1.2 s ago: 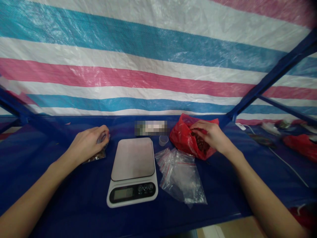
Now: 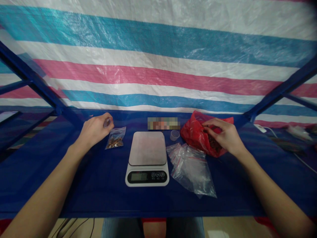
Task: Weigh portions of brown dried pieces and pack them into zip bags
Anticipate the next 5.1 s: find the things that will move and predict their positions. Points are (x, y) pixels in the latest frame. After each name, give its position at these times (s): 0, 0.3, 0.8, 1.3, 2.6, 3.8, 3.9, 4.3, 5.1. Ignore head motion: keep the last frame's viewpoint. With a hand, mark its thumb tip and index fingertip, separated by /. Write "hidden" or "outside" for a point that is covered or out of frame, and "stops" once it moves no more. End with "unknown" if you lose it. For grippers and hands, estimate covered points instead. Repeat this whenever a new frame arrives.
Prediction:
red plastic bag of brown dried pieces: (203, 135) (202, 134) (211, 136) stops
small zip bag for brown pieces: (116, 139) (116, 139) (116, 139) (113, 136) (159, 137) (183, 126) (181, 126) (178, 125) (191, 166)
empty clear zip bag: (107, 123) (102, 121) (103, 122) (104, 123) (102, 143) stops
pile of empty clear zip bags: (192, 169) (192, 169) (192, 169) (192, 169) (192, 169) (192, 169) (192, 169) (192, 169) (185, 166)
left hand: (112, 123)/(111, 122) (107, 122)/(106, 118) (109, 119)/(107, 116) (110, 126)/(112, 123) (164, 132)/(158, 139) (134, 116)/(133, 128) (133, 115)/(133, 128) (132, 115)/(132, 127) (134, 116)/(133, 130)
right hand: (205, 128)/(202, 127) (204, 132)/(201, 132) (163, 132)/(155, 133) (124, 129)/(124, 130) (158, 137)/(162, 140) (178, 118)/(187, 124) (176, 119)/(184, 124) (178, 122)/(179, 127) (198, 179)/(186, 160)

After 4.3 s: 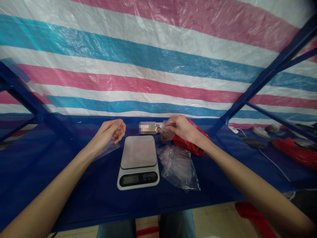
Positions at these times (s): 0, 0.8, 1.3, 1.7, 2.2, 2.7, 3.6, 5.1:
small zip bag for brown pieces: (166, 128) (178, 164) hidden hidden hidden hidden hidden hidden
left hand: (124, 120)/(124, 132) (127, 121)/(126, 134) (130, 132)/(125, 140) (129, 132)/(123, 141) stops
right hand: (167, 126)/(167, 130) (184, 175)/(174, 159) (157, 141)/(152, 137) (157, 137)/(154, 140) (168, 135)/(164, 136) (161, 141)/(154, 142) (167, 133)/(166, 134) (165, 203)/(163, 207)

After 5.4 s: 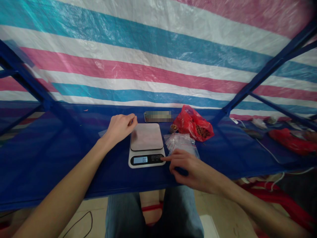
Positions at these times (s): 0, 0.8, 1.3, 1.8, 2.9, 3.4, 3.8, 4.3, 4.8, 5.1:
small zip bag for brown pieces: hidden hidden hidden (188, 140) (151, 124) (131, 119) (133, 126) (131, 126) (130, 123) (150, 127)
small clear plastic cup: (174, 129) (151, 134) (145, 139) (145, 139) (145, 139) (145, 139) (146, 125) (136, 123) (170, 127) hidden
left hand: (135, 119)/(132, 126) (135, 119)/(132, 126) (134, 118)/(129, 125) (134, 117)/(130, 125) (155, 124)/(172, 118) (133, 122)/(137, 118) (136, 130)/(137, 125) (137, 129)/(137, 123) (138, 111)/(134, 112) (157, 112)/(149, 112)
right hand: (173, 168)/(174, 174) (153, 135)/(148, 121) (183, 132)/(180, 130) (185, 138)/(185, 137) (164, 132)/(149, 128) (147, 142)/(144, 127) (141, 132)/(139, 122) (131, 125)/(126, 120) (168, 126)/(170, 127) (163, 121)/(162, 122)

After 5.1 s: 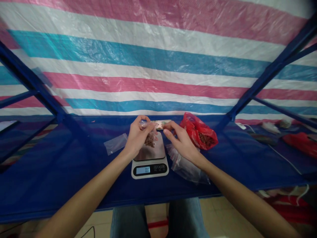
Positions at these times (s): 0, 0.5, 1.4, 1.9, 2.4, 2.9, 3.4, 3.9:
red plastic bag of brown dried pieces: (199, 132) (199, 132) (199, 132) (199, 132) (192, 131) (194, 131) stops
small zip bag for brown pieces: (151, 136) (157, 139) (159, 143) (124, 126) (103, 136) stops
left hand: (157, 122)/(150, 123) (155, 126)/(154, 131) (161, 133)/(159, 136) (126, 113)/(123, 118) (109, 126)/(105, 125) (98, 124)/(98, 122) (97, 124)/(97, 122) (103, 125)/(101, 123)
right hand: (163, 131)/(163, 131) (162, 127)/(163, 135) (159, 132)/(162, 139) (194, 125)/(191, 129) (199, 135)/(191, 130) (193, 123)/(188, 126) (176, 129)/(171, 128) (171, 142)/(167, 140)

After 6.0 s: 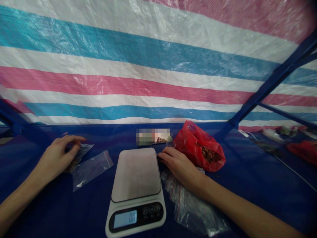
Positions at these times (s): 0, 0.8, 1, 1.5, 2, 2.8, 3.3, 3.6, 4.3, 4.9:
left hand: (80, 145)/(84, 141) (68, 143)/(74, 140) (68, 143)/(73, 140) (67, 144)/(73, 142) (66, 143)/(72, 142) (64, 142)/(70, 140) (65, 142)/(71, 141) stops
right hand: (161, 160)/(157, 160) (168, 161)/(163, 163) (170, 160)/(165, 162) (170, 164)/(165, 165) (169, 168)/(161, 164) (178, 158)/(166, 157) (169, 161)/(164, 162) (170, 162)/(165, 164) (175, 161)/(166, 162) (171, 162)/(165, 164)

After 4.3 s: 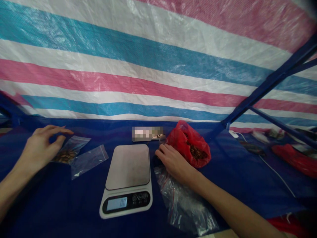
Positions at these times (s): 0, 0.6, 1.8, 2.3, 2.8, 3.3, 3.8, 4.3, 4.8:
left hand: (66, 135)/(71, 134) (65, 136)/(71, 134) (64, 135)/(72, 134) (66, 136)/(74, 134) (71, 138)/(79, 134) (65, 136)/(71, 130) (68, 140)/(75, 132) stops
right hand: (166, 158)/(157, 158) (161, 158)/(156, 160) (162, 144)/(159, 142) (188, 146)/(181, 148) (194, 146)/(186, 138) (195, 150)/(186, 142) (194, 144)/(189, 147) (183, 134)/(177, 137) (165, 145)/(162, 150)

